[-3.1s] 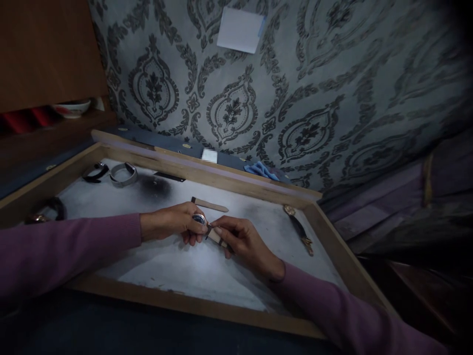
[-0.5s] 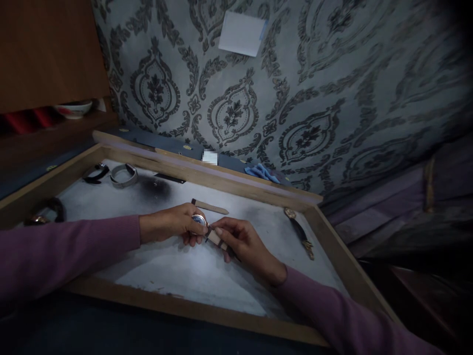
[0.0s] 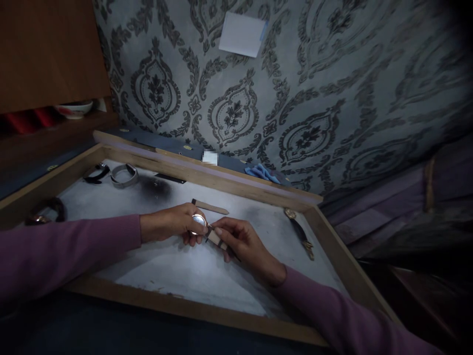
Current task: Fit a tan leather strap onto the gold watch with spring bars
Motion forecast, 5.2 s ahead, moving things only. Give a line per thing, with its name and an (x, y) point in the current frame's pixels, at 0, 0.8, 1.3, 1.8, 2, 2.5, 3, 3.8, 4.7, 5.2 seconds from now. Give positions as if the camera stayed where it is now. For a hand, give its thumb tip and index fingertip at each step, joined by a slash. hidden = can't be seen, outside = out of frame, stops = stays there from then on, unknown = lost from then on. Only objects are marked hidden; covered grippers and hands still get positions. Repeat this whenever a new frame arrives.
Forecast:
left hand: (208, 233)/(203, 236) (209, 235)/(202, 237) (209, 234)/(202, 238) (210, 235)/(203, 236) (211, 234)/(203, 234) (212, 233)/(203, 236) (207, 233)/(204, 233) (209, 234)/(206, 226) (213, 238)/(208, 229) (210, 241)/(206, 231)
right hand: (213, 229)/(207, 234) (212, 232)/(204, 236) (212, 234)/(204, 238) (212, 233)/(205, 238) (213, 229)/(207, 235) (213, 230)/(210, 230) (214, 229)/(208, 228) (213, 228)/(210, 230) (214, 231)/(216, 231) (213, 232)/(217, 233)

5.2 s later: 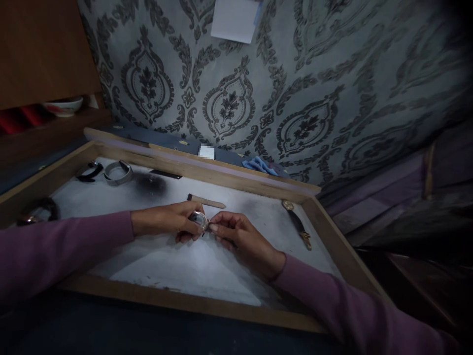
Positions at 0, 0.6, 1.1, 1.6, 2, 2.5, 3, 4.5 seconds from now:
gold watch case: (198, 220) (197, 218) (194, 225) (194, 230) stops
left hand: (205, 235)/(202, 225) (205, 232)/(199, 224) (198, 234)/(197, 231) (201, 222)/(200, 230) (207, 227)/(202, 234) (215, 229)/(210, 233) (214, 225)/(206, 232) (211, 223)/(205, 223)
right hand: (208, 225)/(212, 227) (211, 221)/(215, 222) (214, 221)/(216, 219) (212, 222)/(214, 222) (211, 223)/(212, 224) (213, 217)/(215, 219) stops

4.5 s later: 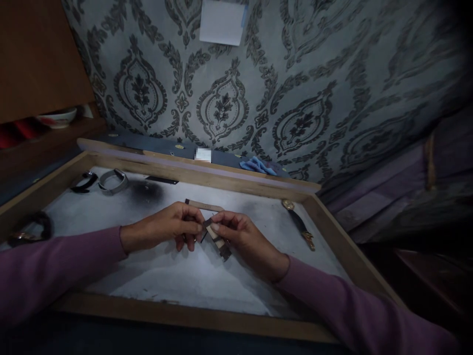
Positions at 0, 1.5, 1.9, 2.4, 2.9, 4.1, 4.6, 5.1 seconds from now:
left hand: (207, 230)/(202, 230) (207, 228)/(199, 226) (210, 229)/(201, 228) (209, 229)/(201, 230) (205, 229)/(199, 227) (210, 224)/(202, 228) (207, 229)/(198, 228) (203, 214)/(195, 215)

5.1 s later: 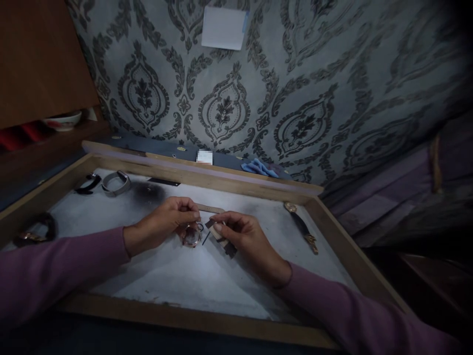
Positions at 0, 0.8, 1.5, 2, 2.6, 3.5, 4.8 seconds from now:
left hand: (205, 216)/(196, 217) (208, 226)/(204, 224) (208, 226)/(202, 227) (209, 225)/(200, 224) (209, 231)/(207, 222) (213, 230)/(206, 229) (194, 244)/(192, 231)

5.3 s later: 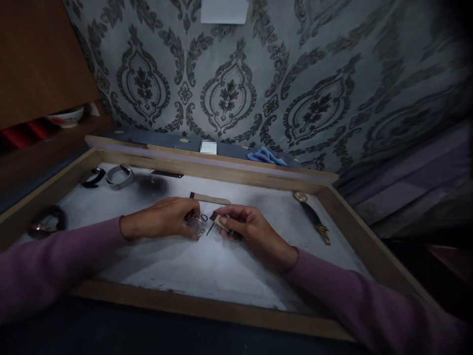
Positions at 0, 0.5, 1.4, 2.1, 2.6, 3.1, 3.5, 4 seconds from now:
gold watch case: (197, 226) (195, 215) (200, 213) stops
left hand: (199, 237)/(196, 225) (202, 225)/(196, 214) (214, 216)/(204, 220) (211, 219)/(204, 216) (210, 219)/(205, 214) (210, 222)/(208, 218) stops

